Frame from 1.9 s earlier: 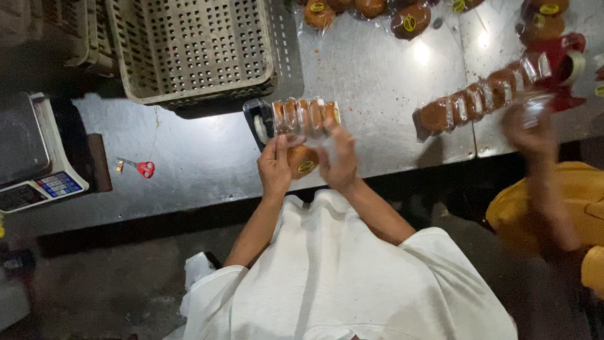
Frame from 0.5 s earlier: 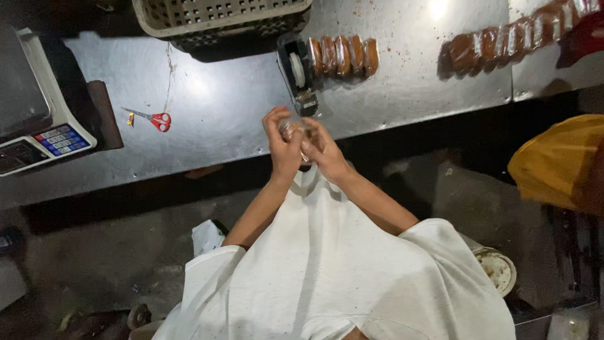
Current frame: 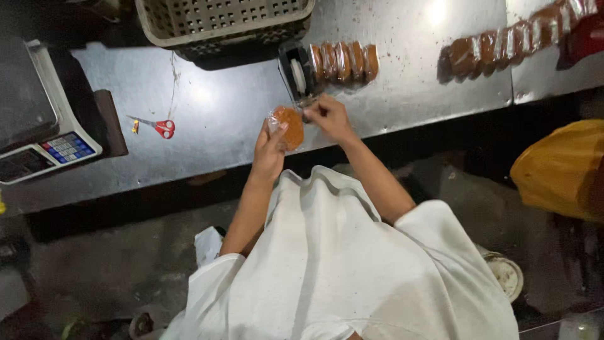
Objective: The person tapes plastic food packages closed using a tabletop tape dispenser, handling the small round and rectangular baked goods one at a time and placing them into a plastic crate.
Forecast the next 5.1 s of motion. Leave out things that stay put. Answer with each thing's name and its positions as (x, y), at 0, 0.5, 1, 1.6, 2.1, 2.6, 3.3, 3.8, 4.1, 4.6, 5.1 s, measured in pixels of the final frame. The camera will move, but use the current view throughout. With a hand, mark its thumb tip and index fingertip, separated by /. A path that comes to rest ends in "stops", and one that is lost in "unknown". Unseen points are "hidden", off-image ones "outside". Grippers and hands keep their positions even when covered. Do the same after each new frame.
wrapped round bun: (287, 127) (313, 124) (377, 63) (365, 73) stops
wrapped round bun: outside outside outside (353, 8) (316, 138) (295, 151) (302, 152) (300, 146) (278, 142) (263, 140) (304, 136)
left hand: (284, 127)/(281, 110) (322, 139)/(316, 106) (332, 53)/(325, 44) (356, 28)/outside (320, 148)/(317, 123) (285, 128)/(300, 127) (311, 144)/(310, 135) (305, 125)/(303, 129) (278, 134)/(266, 125) (260, 137)/(260, 122) (310, 151)/(307, 123)
right hand: (308, 105)/(317, 109) (315, 129)/(325, 129) (367, 85)/(383, 72) (390, 85)/(393, 73) (317, 118)/(321, 108) (317, 121)/(320, 123) (316, 128)/(316, 122) (307, 126)/(315, 131) (287, 151)/(291, 128) (293, 129)/(300, 128) (304, 140)/(322, 133)

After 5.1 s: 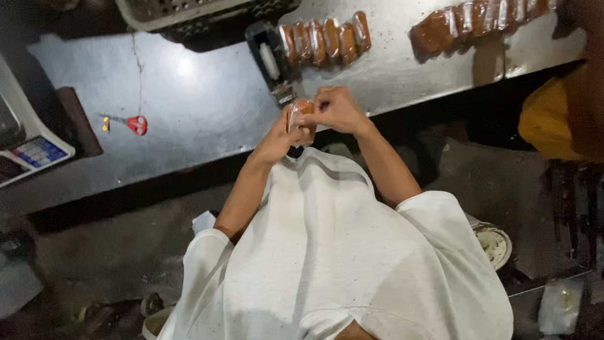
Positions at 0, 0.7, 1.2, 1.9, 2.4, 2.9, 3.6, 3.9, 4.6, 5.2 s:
wrapped round bun: (301, 116) (374, 42) (378, 45) stops
wrapped round bun: hidden outside outside (306, 118) (307, 133) (315, 81) (328, 123) (317, 137) (316, 125) (307, 134)
left hand: (308, 132)/(303, 102) outside outside (315, 123)/(304, 102) (308, 114)/(312, 111) (315, 110)/(307, 92) (334, 133)/(333, 108) (325, 143)/(323, 127) (321, 118)/(314, 103) (313, 130)/(307, 110)
right hand: (301, 120)/(318, 112) (351, 77)/(372, 56) (387, 63)/(399, 44) (319, 108)/(327, 88) (312, 106)/(325, 70) (325, 134)/(347, 87) (342, 97)/(349, 69) (342, 103)/(349, 106) (329, 102)/(339, 89) (331, 106)/(338, 87)

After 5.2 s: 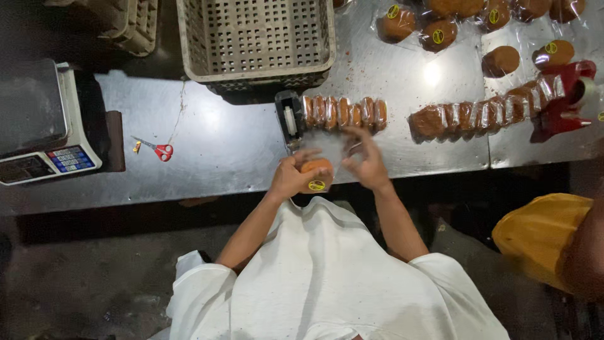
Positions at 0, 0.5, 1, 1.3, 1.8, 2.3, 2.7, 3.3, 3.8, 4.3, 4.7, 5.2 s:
wrapped round bun: (316, 175) (318, 160) (320, 171) (317, 174) (304, 168) (295, 154) (309, 147) (372, 118) hidden hidden hidden hidden
bunch of wrapped buns: hidden hidden hidden hidden hidden hidden hidden hidden (365, 113) (340, 71) (234, 38) (241, 65)
left hand: (322, 173)/(318, 155) (313, 140)/(324, 136) (328, 165)/(327, 157) (315, 155)/(312, 152) (308, 153)/(298, 146) (288, 148)/(288, 138) (311, 164)/(306, 131) (327, 113)/(333, 110) (353, 146)/(334, 111) (323, 86)/(303, 65) (231, 45)/(212, 35) (322, 98)/(319, 99)
right hand: (342, 153)/(350, 139) (333, 147)/(350, 129) (337, 154)/(330, 149) (327, 157)/(326, 153) (314, 172)/(312, 160) (308, 129)/(311, 132) (327, 153)/(331, 159) (374, 130)/(390, 122) (358, 125)/(391, 100) (344, 94)/(384, 66) (255, 42)/(274, 13) (387, 93)/(388, 85)

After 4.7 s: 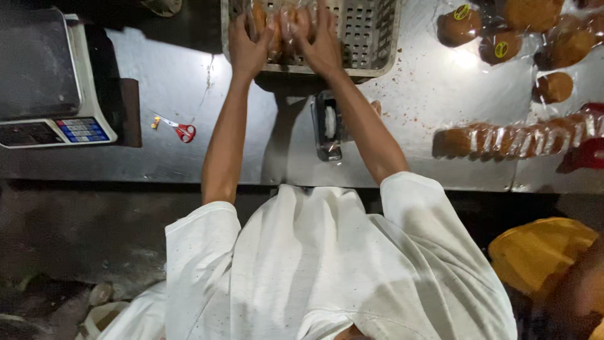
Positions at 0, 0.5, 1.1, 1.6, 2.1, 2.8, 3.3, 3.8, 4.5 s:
bunch of wrapped buns: (281, 25) (274, 62) stops
bunch of wrapped buns: (479, 141) (479, 141) (475, 148) (444, 131) (355, 42) (335, 69) stops
bunch of wrapped buns: (552, 135) (552, 135) (552, 135) (552, 135) (552, 135) (552, 135) (535, 158) (494, 154) (275, 21)
left hand: (273, 29)/(252, 13) (368, 112)/(363, 110) (452, 174)/(463, 133) (423, 151)/(433, 114) (349, 60)/(342, 16) (384, 50)/(379, 16) (501, 174)/(483, 150) (475, 160)/(466, 127) (275, 27)/(245, 2)
right hand: (300, 30)/outside (437, 115)/(438, 104) (462, 159)/(497, 139) (444, 141)/(483, 122) (361, 50)/(383, 23) (464, 182)/(468, 178) unknown

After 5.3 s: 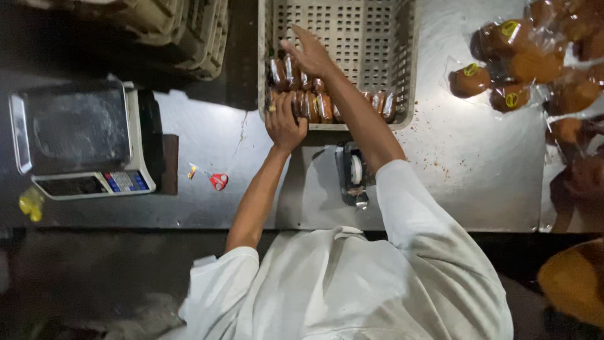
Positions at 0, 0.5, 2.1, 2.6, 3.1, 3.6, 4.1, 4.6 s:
bunch of wrapped buns: (297, 74) (314, 89) stops
heap of bagged buns: hidden hidden (563, 63) (589, 59) outside outside (585, 190) (585, 190)
wrapped round bun: (511, 96) (511, 96) (511, 96) (511, 96) (511, 96) (511, 96) (421, 169) (382, 197)
left hand: (297, 118)/(291, 93) (296, 121)/(290, 100) (428, 103)/(397, 82) (436, 105)/(408, 74) (426, 107)/(389, 83) (453, 103)/(423, 79) (423, 235)/(421, 210) (401, 218)/(395, 199)
right hand: (284, 49)/(296, 31) (390, 90)/(384, 83) unknown

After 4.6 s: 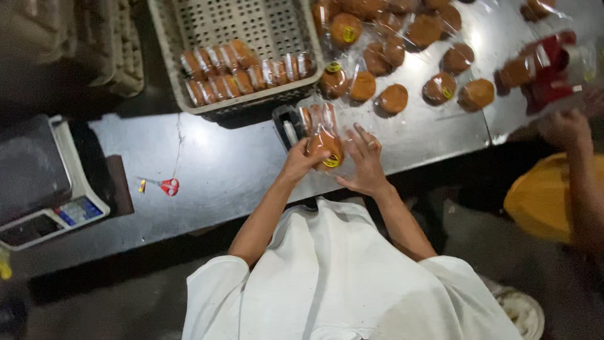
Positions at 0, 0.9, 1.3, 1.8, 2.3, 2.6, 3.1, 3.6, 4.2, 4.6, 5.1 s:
wrapped round bun: (325, 150) (325, 162) (330, 154) (325, 161) (314, 180) (306, 175) (293, 161) (305, 154) (340, 111) stops
wrapped round bun: (362, 86) (362, 86) (362, 86) (362, 86) (362, 86) (362, 86) (362, 86) (362, 86) (362, 86) (355, 70) (345, 147)
left hand: (326, 154)/(320, 141) (312, 147)/(316, 151) (307, 137)/(318, 134) (336, 165)/(329, 154) (313, 163)/(316, 162) (308, 164)/(304, 167) (286, 157)/(287, 147) (311, 169)/(297, 140) (305, 125)/(300, 116) (353, 77)/(352, 61) (324, 155)/(330, 141)
right hand: (340, 177)/(340, 140) (329, 159)/(340, 151) (352, 132)/(362, 120) (341, 153)/(329, 153) (320, 163)/(317, 158) (312, 171)/(311, 170) (297, 133)/(301, 139) (319, 170)/(327, 171) (334, 127)/(352, 112) (341, 149)/(352, 131) (347, 134)/(349, 141)

